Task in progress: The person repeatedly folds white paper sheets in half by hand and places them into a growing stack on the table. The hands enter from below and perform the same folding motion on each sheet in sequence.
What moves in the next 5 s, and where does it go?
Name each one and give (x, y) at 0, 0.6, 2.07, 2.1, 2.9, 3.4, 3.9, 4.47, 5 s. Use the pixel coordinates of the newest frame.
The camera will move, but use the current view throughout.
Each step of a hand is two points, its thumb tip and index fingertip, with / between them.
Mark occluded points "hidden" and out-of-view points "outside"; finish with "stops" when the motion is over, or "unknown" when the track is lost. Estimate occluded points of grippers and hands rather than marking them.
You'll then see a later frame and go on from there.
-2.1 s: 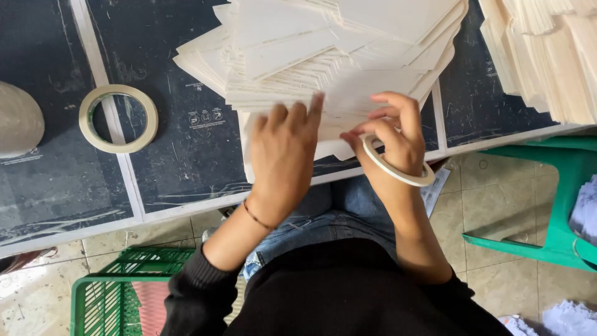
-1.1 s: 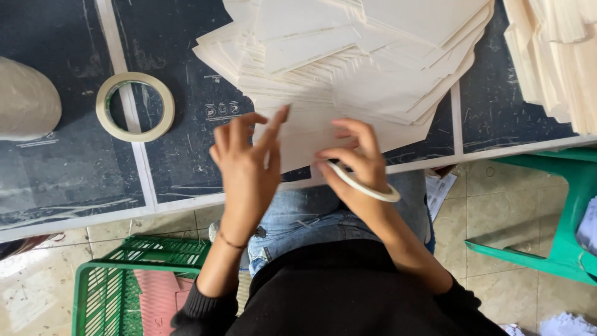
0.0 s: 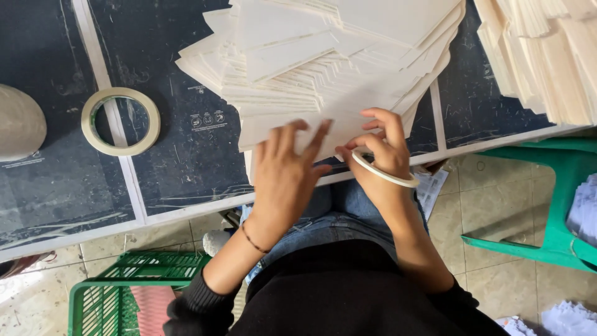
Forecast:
thin white tape roll: (384, 169) (385, 162) (310, 194) (311, 194) (394, 164) (380, 155) (366, 180) (307, 190) (385, 167)
left hand: (324, 171)/(329, 123) (298, 150)/(320, 128) (255, 177)/(229, 137) (256, 177)/(230, 137) (318, 150)/(333, 115) (294, 143)/(316, 120) (287, 156)/(309, 130) (253, 178)/(233, 140) (270, 174)/(249, 125)
right hand: (337, 146)/(351, 149) (346, 135)/(351, 127) (265, 175)/(268, 176) (265, 175)/(268, 175) (343, 138)/(357, 141) (343, 129)/(347, 126) (325, 153)/(326, 149) (260, 177)/(265, 175) (339, 146)/(350, 148)

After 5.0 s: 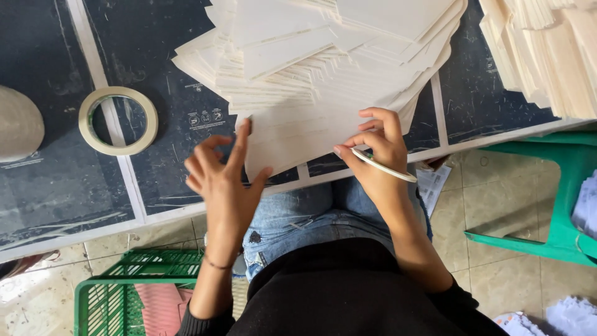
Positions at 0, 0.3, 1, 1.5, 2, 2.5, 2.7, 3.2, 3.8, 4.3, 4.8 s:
thin white tape roll: (384, 165) (393, 164) (378, 171) (324, 191) (342, 183) (385, 166) (405, 162) (377, 161) (321, 187) (342, 182) (382, 166)
left hand: (269, 173)/(246, 124) (323, 159)/(335, 113) (306, 154)/(326, 131) (246, 175)/(241, 133) (254, 178)/(236, 139) (332, 166)/(335, 120) (312, 99)/(356, 67) (292, 156)/(315, 132) (241, 170)/(234, 130) (254, 176)/(233, 139) (324, 170)/(317, 114)
right hand: (337, 144)/(349, 146) (339, 137)/(357, 140) (339, 134)/(343, 137) (275, 176)/(274, 174) (295, 163)/(300, 161) (338, 144)/(350, 146) (362, 120)/(375, 129) (337, 134)/(341, 133) (273, 176)/(275, 174) (294, 162)/(302, 163) (338, 145)/(350, 147)

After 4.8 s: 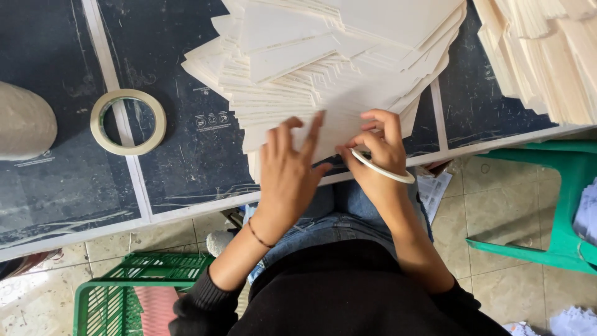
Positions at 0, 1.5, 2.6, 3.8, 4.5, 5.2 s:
thin white tape roll: (382, 166) (314, 192) (382, 161) (378, 179) (384, 180) (311, 178)
left hand: (325, 171)/(320, 115) (251, 176)/(232, 132) (281, 171)/(263, 129) (307, 151)/(325, 125) (319, 155)/(330, 131) (259, 175)/(240, 141)
right hand: (340, 146)/(352, 148) (269, 173)/(272, 173) (341, 142)/(351, 144) (341, 146)/(342, 147) (331, 155)/(335, 155) (272, 171)/(279, 171)

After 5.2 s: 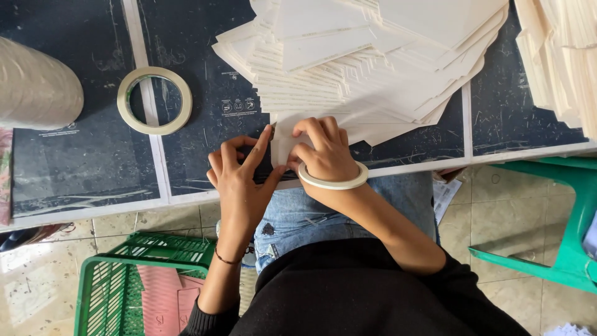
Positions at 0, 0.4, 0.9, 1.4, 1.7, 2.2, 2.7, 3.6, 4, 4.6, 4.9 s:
thin white tape roll: (333, 174) (415, 152) (414, 153) (420, 146) (410, 156) (381, 172) (345, 184) (445, 152) (406, 151) (359, 178) (335, 183)
fanned stack of white paper sheets: (371, 63) (371, 63) (378, 57) (380, 51) (374, 61) (374, 61) (374, 61) (385, 35) (376, 55) (374, 60) (374, 60)
left hand: (282, 166)/(267, 130) (286, 168)/(271, 128) (352, 162)/(355, 109) (338, 99)/(370, 76) (334, 145)/(354, 125) (287, 152)/(302, 118) (285, 165)/(272, 126) (344, 83)/(398, 66) (323, 150)/(345, 128) (274, 156)/(277, 120) (278, 165)/(267, 129)
right hand: (294, 163)/(301, 163) (364, 135)/(379, 135) (370, 131)/(384, 135) (378, 113)/(392, 117) (371, 123)/(376, 127) (340, 147)/(343, 147) (295, 162)/(302, 163) (397, 108)/(413, 115) (368, 126)/(374, 127) (313, 159)/(316, 158) (288, 159)/(294, 159)

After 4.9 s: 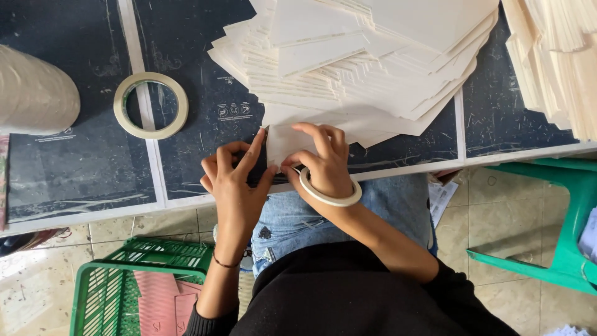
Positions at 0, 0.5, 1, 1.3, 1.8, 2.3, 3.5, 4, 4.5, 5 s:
thin white tape roll: (330, 186) (407, 158) (431, 157) (399, 154) (402, 189) (400, 166) (395, 129) (419, 114) (414, 118) (400, 126)
fanned stack of white paper sheets: (366, 65) (366, 65) (374, 42) (368, 59) (369, 61) (368, 67) (368, 49) (384, 24) (383, 33) (371, 48)
left hand: (274, 169)/(262, 133) (287, 167)/(274, 124) (342, 90)/(385, 66) (312, 136)/(338, 112) (335, 155)/(349, 133) (293, 172)/(240, 143) (295, 170)/(258, 139) (261, 158)/(254, 122) (306, 169)/(261, 129) (292, 159)/(260, 121)
right hand: (283, 163)/(289, 163) (360, 137)/(372, 139) (389, 113)/(402, 119) (361, 129)/(367, 130) (364, 158)/(363, 157) (349, 140)/(362, 126) (365, 83)/(358, 79) (395, 70)/(394, 46) (394, 82)/(389, 55) (369, 81)/(360, 74)

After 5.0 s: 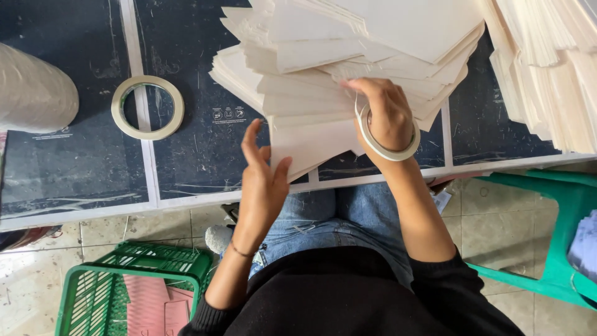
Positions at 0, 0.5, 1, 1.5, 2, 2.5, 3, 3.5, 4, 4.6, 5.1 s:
thin white tape roll: (389, 132) (354, 163) (298, 203) (318, 206) (366, 188) (392, 184) (369, 183) (315, 203) (310, 206) (374, 189) (374, 179)
fanned stack of white paper sheets: (362, 58) (353, 77) (353, 77) (353, 77) (353, 77) (364, 68) (353, 78) (351, 84) (351, 84) (356, 84) (356, 79)
left hand: (286, 162)/(255, 124) (229, 167)/(192, 125) (233, 188)/(209, 144) (244, 188)/(213, 142) (291, 180)/(278, 127) (344, 115)/(364, 90) (299, 170)/(316, 148) (238, 178)/(237, 144) (249, 184)/(231, 148) (323, 183)/(329, 140) (295, 143)/(325, 118)
right hand: (360, 88)/(351, 82) (311, 147)/(311, 129) (250, 189)/(245, 187) (275, 178)/(273, 170) (327, 165)/(338, 168) (363, 139)/(364, 146) (333, 151)/(334, 154) (269, 187)/(269, 187) (265, 181)/(268, 172) (331, 163)/(344, 165) (336, 149)/(341, 153)

